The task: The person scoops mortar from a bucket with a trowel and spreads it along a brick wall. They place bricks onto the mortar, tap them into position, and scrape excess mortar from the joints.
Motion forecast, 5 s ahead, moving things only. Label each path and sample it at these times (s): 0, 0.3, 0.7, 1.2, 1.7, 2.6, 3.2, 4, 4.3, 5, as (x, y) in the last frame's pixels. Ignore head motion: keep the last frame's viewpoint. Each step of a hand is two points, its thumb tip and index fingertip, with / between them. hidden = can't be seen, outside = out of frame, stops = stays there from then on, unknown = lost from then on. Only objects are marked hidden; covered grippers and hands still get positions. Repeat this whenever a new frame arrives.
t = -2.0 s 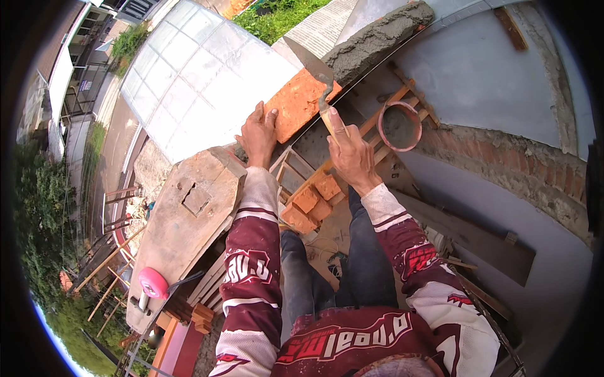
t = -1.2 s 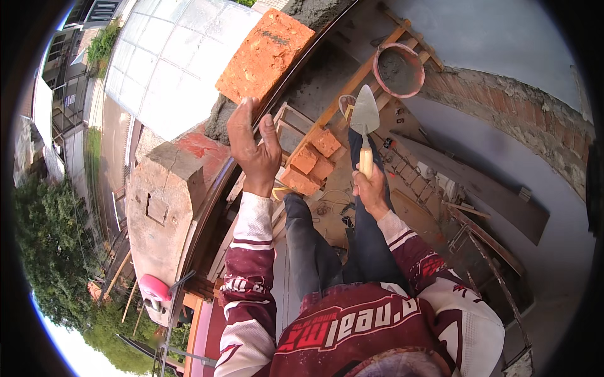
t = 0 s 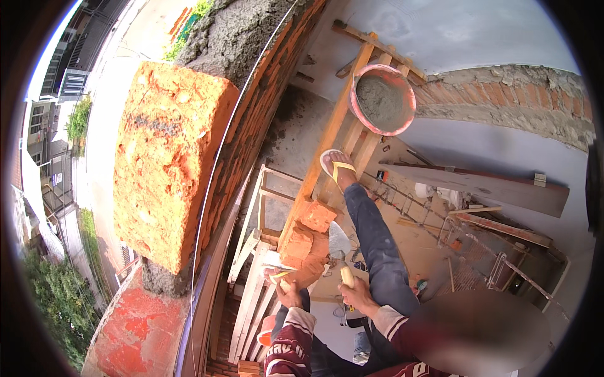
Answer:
steel trowel with wooden handle: (342, 256) (341, 228) (356, 155) (474, 63) (471, 103) (424, 155) (415, 31) outside hidden outside
chipped orange brick: (304, 275) (301, 298) (337, 278) (420, 183) outside outside (248, 1) (255, 5) (257, 4) (256, 12)
left hand: (293, 280)/(282, 279) (280, 314)/(282, 299) (285, 303)/(309, 274) (388, 241)/(389, 138) outside (269, 13)/outside outside/(218, 16) outside/(227, 16) outside/(227, 20) outside/(233, 17)
right hand: (338, 287)/(344, 284) (335, 287)/(343, 261) (386, 278)/(373, 215) (487, 186)/(458, 138) (459, 172)/(444, 155) (406, 219)/(405, 216) (429, 122)/(430, 93) outside outside outside

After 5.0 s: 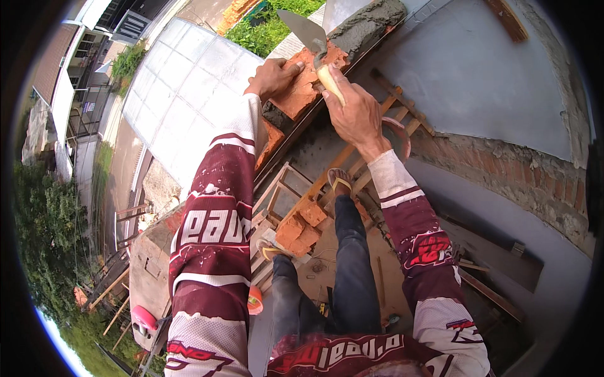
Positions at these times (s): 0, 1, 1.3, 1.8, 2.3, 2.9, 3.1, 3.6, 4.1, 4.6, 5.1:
steel trowel with wooden handle: (316, 51) (337, 232) (336, 231) (336, 231) (338, 231) (346, 226) (357, 217) (419, 167) (458, 100) (417, 169) (408, 184)
smooth orange brick: hidden hidden hidden hidden (300, 242) (303, 248) (302, 240) (364, 175) (390, 86) (360, 2) (367, 9)
left hand: (303, 65)/(293, 73) (301, 243)/(287, 221) (307, 237)/(293, 217) (300, 230)/(287, 214) (295, 237)/(293, 225) (304, 259)/(294, 250) (299, 260)/(293, 248) (354, 208)/(325, 182) (385, 130)/(355, 64) (367, 24)/outside (369, 31)/(339, 0)
right hand: (329, 94)/(335, 66) (325, 258)/(327, 257) (326, 257)/(330, 255) (327, 257)/(331, 254) (328, 257)/(332, 254) (330, 250)/(335, 251) (331, 243)/(339, 243) (381, 189)/(385, 183) (418, 121)/(415, 113) (391, 193)/(386, 191) (384, 209)/(379, 209)

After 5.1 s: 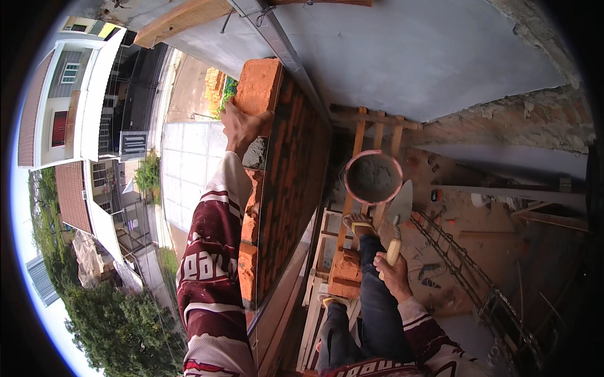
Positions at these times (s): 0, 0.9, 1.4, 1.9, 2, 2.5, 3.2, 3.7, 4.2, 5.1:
steel trowel with wooden handle: (397, 219) (305, 99) (253, 72) (246, 76) (237, 75) (258, 78) (255, 82) (250, 75) (254, 80) (254, 87)
left hand: (270, 114)/(233, 101) (255, 104)/(235, 101) (254, 104)/(233, 104) (252, 104)/(240, 105) (251, 105)/(237, 105) (258, 104)/(236, 102) (263, 102)/(248, 100) stops
right hand: (377, 257)/(378, 255) (322, 158)/(331, 128) (275, 110)/(264, 85) (263, 116)/(259, 88) (264, 116)/(262, 89) (268, 115)/(266, 87) (272, 114)/(269, 87) (269, 112)/(268, 87) (273, 114)/(272, 88) (274, 117)/(277, 89)

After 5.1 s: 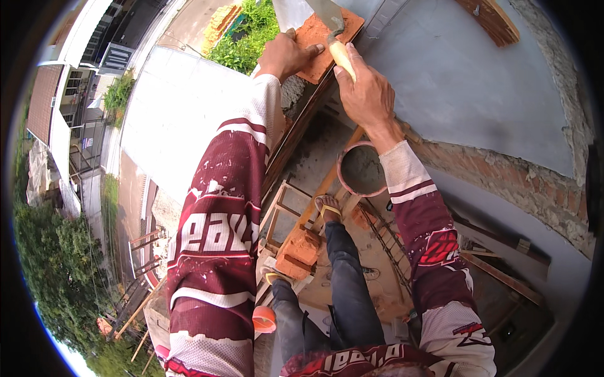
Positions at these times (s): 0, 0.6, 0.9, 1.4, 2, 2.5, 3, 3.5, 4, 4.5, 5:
steel trowel with wooden handle: (333, 28) (271, 119) (295, 134) (356, 202) (336, 212) (333, 212) (332, 219) (333, 221) (311, 238) (324, 235) (324, 234)
chipped orange brick: (265, 148) (265, 148) (249, 147) (254, 142) (257, 141) (257, 139) (261, 134) (260, 134) (255, 137) stops
smooth orange brick: (326, 43) (311, 58) stops
left hand: (321, 50)/(294, 40) (239, 158)/(216, 139) (262, 169)/(227, 129) (260, 168)/(229, 125) (257, 168)/(224, 126) (260, 165)/(228, 123) (262, 161)/(229, 120) (254, 158)/(225, 120) (226, 248)/(185, 212) (220, 242)/(185, 204) (221, 239)/(189, 203)
right hand: (339, 69)/(353, 44) (299, 190)/(303, 152) (308, 202)/(317, 168) (352, 250)/(365, 227) (338, 257)/(350, 235) (333, 258)/(346, 236) (333, 263)/(344, 241) (335, 263)/(346, 242) (317, 277)/(326, 256) (325, 272)/(335, 252) (326, 271)/(337, 251)

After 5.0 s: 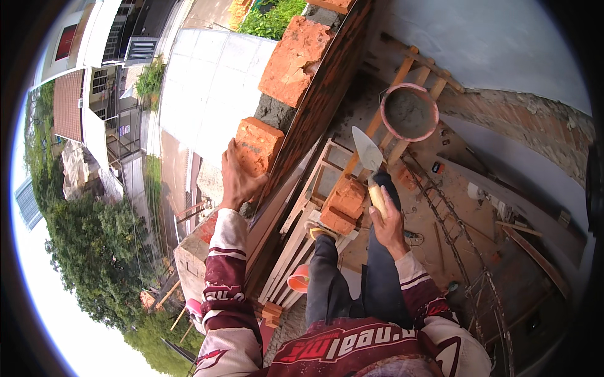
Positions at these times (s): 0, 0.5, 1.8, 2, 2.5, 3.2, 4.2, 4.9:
steel trowel with wooden handle: (371, 167) (374, 167) (315, 154) (287, 155) (274, 150) (281, 186) (291, 161) (348, 129)
orange brick with gray smudge: (256, 153) (262, 138) (264, 137) (264, 136) (269, 132) (269, 135) (257, 139) (269, 143)
left hand: (262, 174)/(229, 139) (269, 165)/(235, 127) (258, 155)/(235, 140) (262, 152)/(239, 136) (264, 150)/(242, 134) (260, 152)/(239, 135) (251, 155)/(239, 143) (252, 109)/(237, 100)
right hand: (372, 207)/(384, 187) (375, 207)/(387, 187) (321, 212)/(336, 184) (300, 213)/(307, 191) (295, 198)/(301, 172) (275, 218)/(276, 210) (280, 200)/(285, 183) (325, 162)/(325, 157)

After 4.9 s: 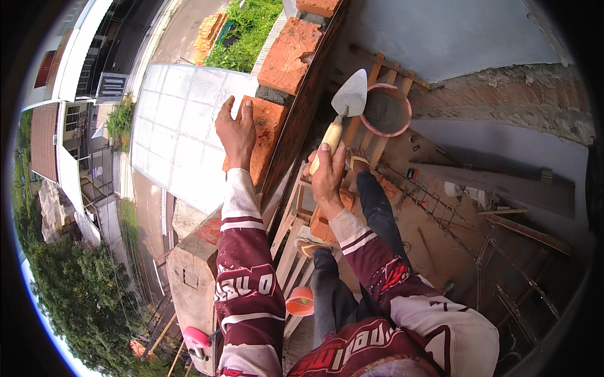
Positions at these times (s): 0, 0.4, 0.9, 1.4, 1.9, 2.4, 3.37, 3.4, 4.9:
steel trowel with wooden handle: (343, 111) (334, 104) (331, 90) (322, 75) (324, 37) (306, 27) (388, 20) (390, 38) (366, 202)
left hand: (248, 102)/(231, 98) (273, 74)/(264, 81) (272, 74)/(263, 80) (273, 74)/(263, 79) (275, 74)/(263, 78) (276, 74)/(261, 78) (269, 70)/(252, 68) (266, 71)/(249, 68) (317, 289)/(310, 285)
right hand: (325, 145)/(322, 143) (304, 135)/(306, 127) (303, 122)/(302, 117) (319, 107)/(317, 101) (324, 88)/(342, 62) (319, 67)/(328, 39) (370, 65)/(378, 54) (373, 85)/(378, 77) (369, 221)/(370, 224)

